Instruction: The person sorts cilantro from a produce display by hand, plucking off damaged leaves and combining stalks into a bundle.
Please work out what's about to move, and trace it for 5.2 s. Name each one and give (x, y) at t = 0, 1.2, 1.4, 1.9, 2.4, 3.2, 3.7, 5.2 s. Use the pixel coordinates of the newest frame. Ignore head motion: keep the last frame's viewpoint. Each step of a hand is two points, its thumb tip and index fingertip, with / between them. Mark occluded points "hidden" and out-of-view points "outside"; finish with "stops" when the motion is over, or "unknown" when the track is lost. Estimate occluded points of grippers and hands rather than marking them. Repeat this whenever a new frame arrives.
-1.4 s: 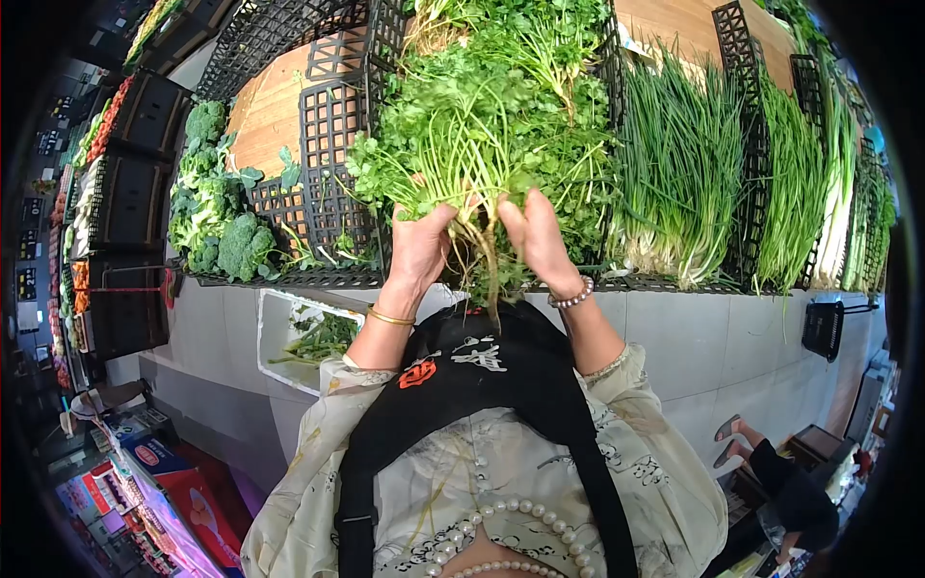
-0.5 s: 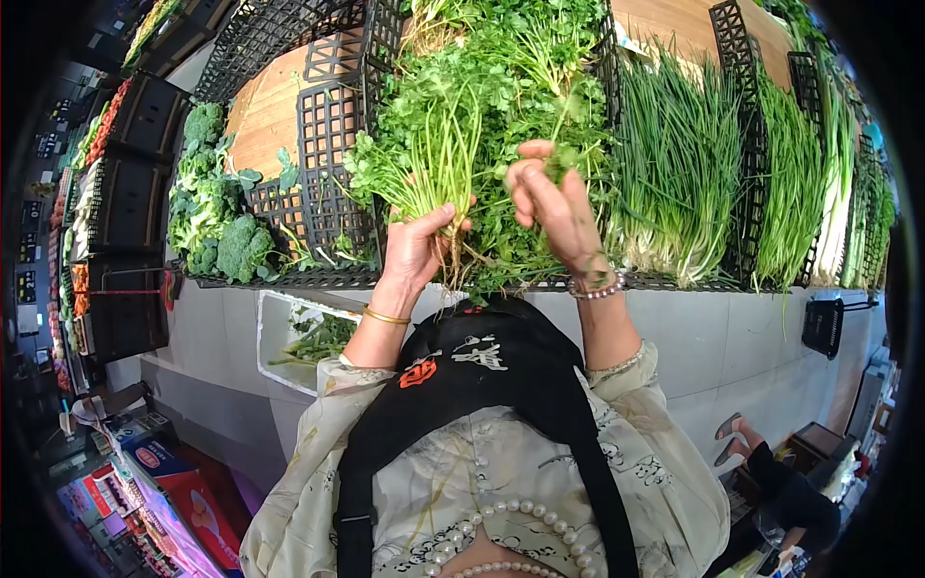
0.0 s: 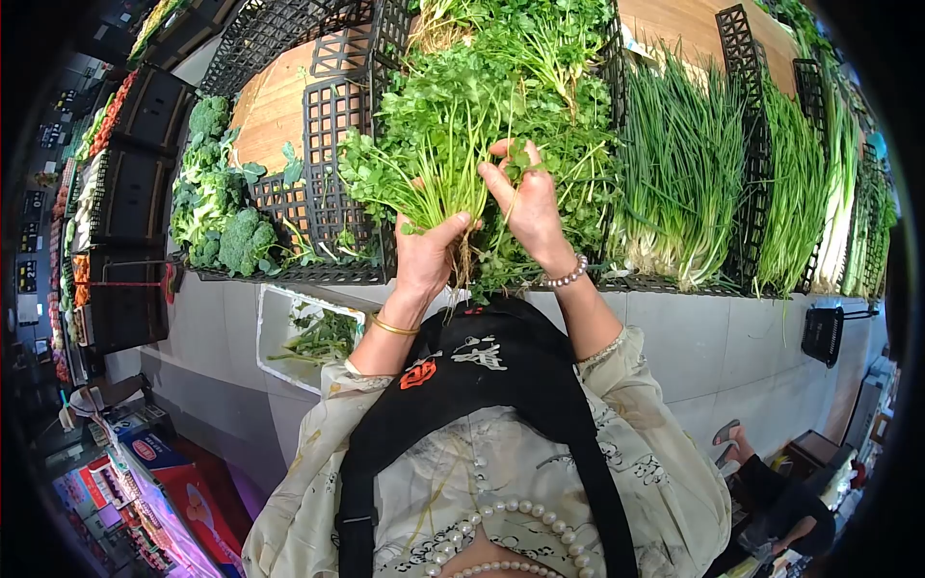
large cilantro bundle with roots: (437, 166) (227, 330) (207, 368) (215, 434) (227, 446) (208, 432) (211, 433) (199, 56)
wilted cilantro sprigs: (520, 162) (244, 277) (198, 319) (166, 370) hidden hidden hidden hidden
left hand: (466, 213)/(448, 180) (259, 355)/(254, 339) (234, 384)/(233, 371) (233, 437)/(228, 433) (245, 447)/(238, 446) (226, 440)/(223, 430) (227, 443)/(224, 430) (221, 150)/(237, 109)
right hand: (485, 168)/(497, 157) (235, 299)/(243, 297) (198, 337)/(204, 338) (168, 384)/(176, 385) (197, 406)/(184, 407) (210, 426)/(209, 420) (191, 386)/(196, 382) (428, 213)/(422, 193)

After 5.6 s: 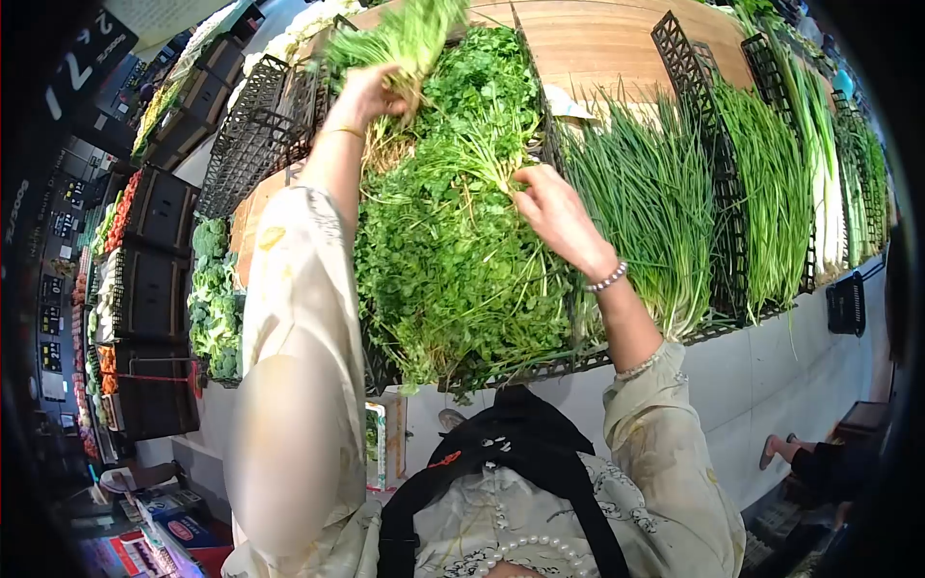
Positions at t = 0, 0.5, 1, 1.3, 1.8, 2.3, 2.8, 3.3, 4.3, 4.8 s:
large cilantro bundle with roots: (405, 40) (419, 75) stops
leafy cilantro bundle: (484, 149) (472, 141) (517, 153) (502, 182) (401, 251) (398, 255) (354, 297) (338, 301) (318, 312) (316, 317)
left hand: (399, 67)/(399, 69) (369, 55)/(359, 61) (452, 180)/(438, 177) (483, 248)/(492, 247) (432, 293)/(436, 276) (389, 316)/(381, 291) (373, 343)/(368, 322) (385, 353)/(362, 335) (333, 371)/(343, 333) (323, 368)/(343, 327)
right hand: (524, 194)/(523, 180) (511, 146)/(512, 136) (547, 203)/(533, 193) (540, 246)/(524, 223) (467, 293)/(467, 289) (479, 294)/(475, 287) (423, 339)/(417, 336) (395, 342)/(406, 333) (412, 331)/(413, 298) (379, 297)/(377, 295)

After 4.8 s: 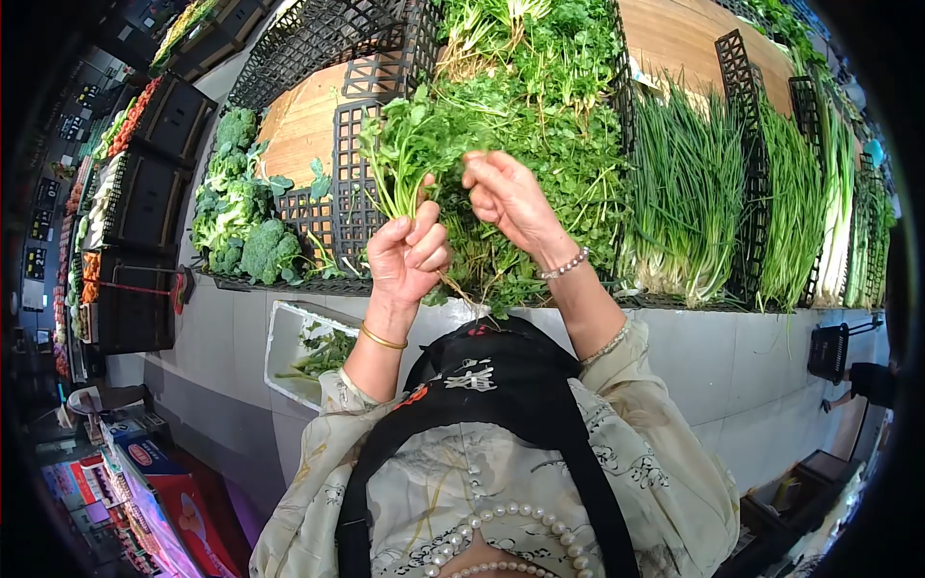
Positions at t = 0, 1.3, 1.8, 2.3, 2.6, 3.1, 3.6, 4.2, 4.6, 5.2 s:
leafy cilantro bundle: (409, 162) (405, 156) (371, 166) (448, 156) (483, 174) (453, 200) (433, 208) (397, 186) (391, 174) (437, 171)
left hand: (403, 217)/(434, 179) (455, 188)/(454, 179) (415, 191)/(412, 179) (495, 185)/(495, 175) (511, 217)/(517, 203) (467, 242)/(477, 222) (482, 255)/(478, 227) (454, 251)/(442, 223) (431, 218)/(438, 219) (474, 209)/(485, 202)
right hand: (475, 162)/(468, 163) (553, 98)/(559, 103) (556, 56)/(562, 58) (631, 108)/(615, 109) (533, 209)/(523, 207) (526, 221)/(523, 228) (501, 244)/(491, 242) (598, 106)/(601, 101) (560, 102)/(556, 95) (583, 136)/(576, 146)

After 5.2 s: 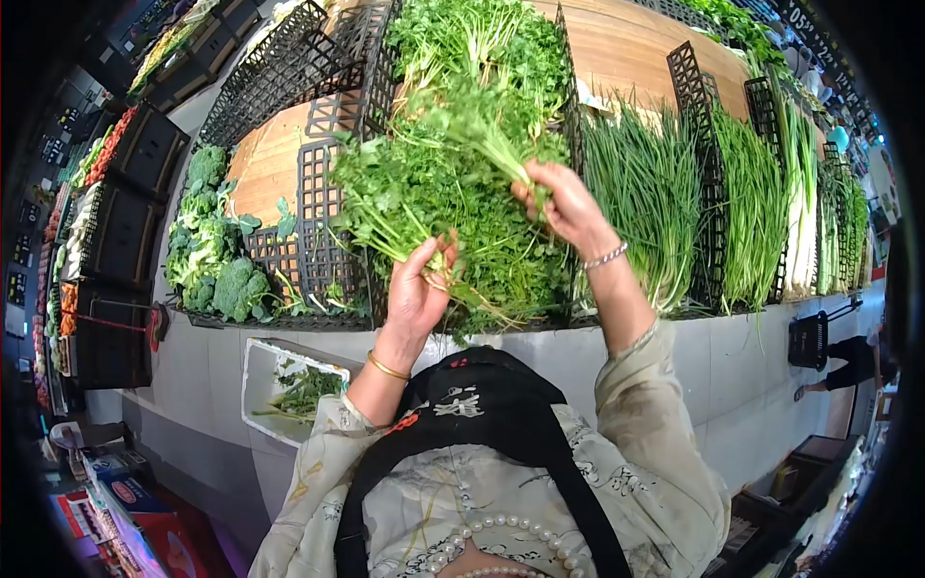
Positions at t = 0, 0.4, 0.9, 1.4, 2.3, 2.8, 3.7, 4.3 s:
leafy cilantro bundle: (390, 210) (410, 240) (387, 229) (371, 183) (403, 186) (320, 244) outside outside
left hand: (426, 243)/(436, 237) (448, 265)/(449, 251) (419, 264)/(432, 248) (400, 247)/(406, 231) (455, 246)/(444, 211) (375, 269)/(369, 248) (468, 18)/(463, 19) (516, 64)/(528, 48)
right hand: (527, 166)/(521, 176) (472, 263)/(476, 276) (511, 231)/(513, 242) (529, 124)/(546, 109) (473, 219)/(460, 202) (460, 275)/(460, 246) (554, 199)/(549, 195) (507, 101)/(543, 87)

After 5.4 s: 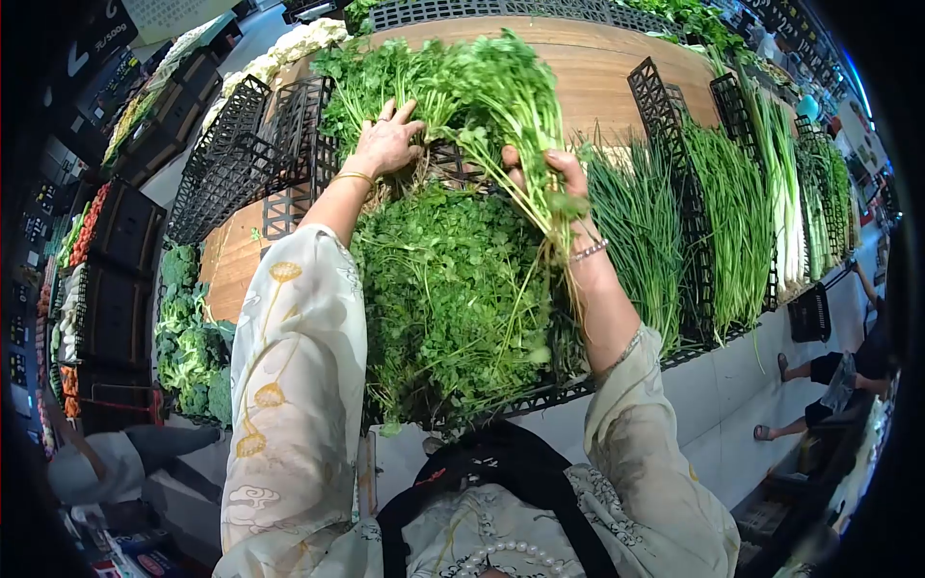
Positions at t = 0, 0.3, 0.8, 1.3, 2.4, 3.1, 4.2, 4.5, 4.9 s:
loose long-stemmed cilantro bunch: (523, 127) (524, 159) (470, 317) stops
thin cilantro stalk with root: hidden (488, 221) (415, 338) (415, 361) (447, 358) (422, 351) (410, 352) (391, 372) (302, 383)
left hand: (416, 150)/(421, 125) (434, 187)/(442, 231) (423, 390)/(421, 375) (406, 398)/(416, 388) (444, 378)/(449, 378) (431, 378)/(425, 376) (408, 370)/(406, 369) (391, 400)/(386, 393) (317, 432)/(307, 422)
right hand: (550, 147)/(513, 139) (538, 195)/(497, 190) (504, 324)/(516, 307) (438, 380)/(442, 367) (473, 397)/(480, 395) (453, 394)/(455, 384) (452, 413)/(454, 405) (457, 369)/(445, 361) (459, 341)/(451, 329)

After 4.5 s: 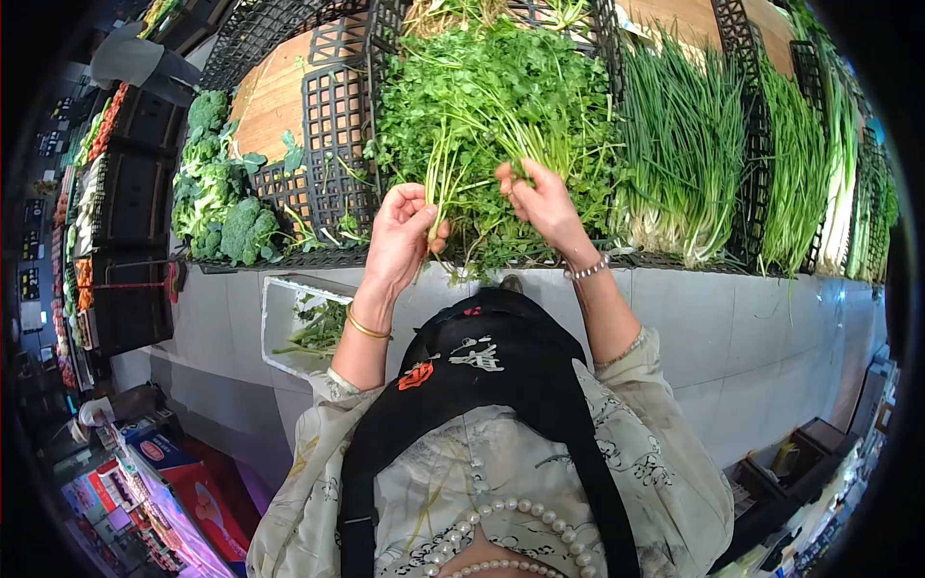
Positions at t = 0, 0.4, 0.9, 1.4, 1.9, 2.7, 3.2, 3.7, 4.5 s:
thin cilantro stalk with root: (439, 171) (334, 164) (411, 168) (402, 180) (392, 187) (405, 169) (393, 155) (427, 150) (365, 164)
left hand: (434, 203)/(429, 195) (340, 226)/(331, 212) (409, 223)/(410, 204) (419, 213)/(417, 200) (414, 214)/(405, 197) (429, 209)/(415, 192) (411, 182)/(412, 176) (427, 200)/(434, 188) (403, 196)/(400, 186)
right hand: (512, 185)/(500, 176) (519, 157)/(510, 144) (433, 185)/(440, 179) (454, 181)/(454, 182) (458, 180)/(468, 179) (450, 193)/(450, 196) (509, 213)/(509, 209) (462, 184)/(456, 181) (566, 165)/(560, 165)

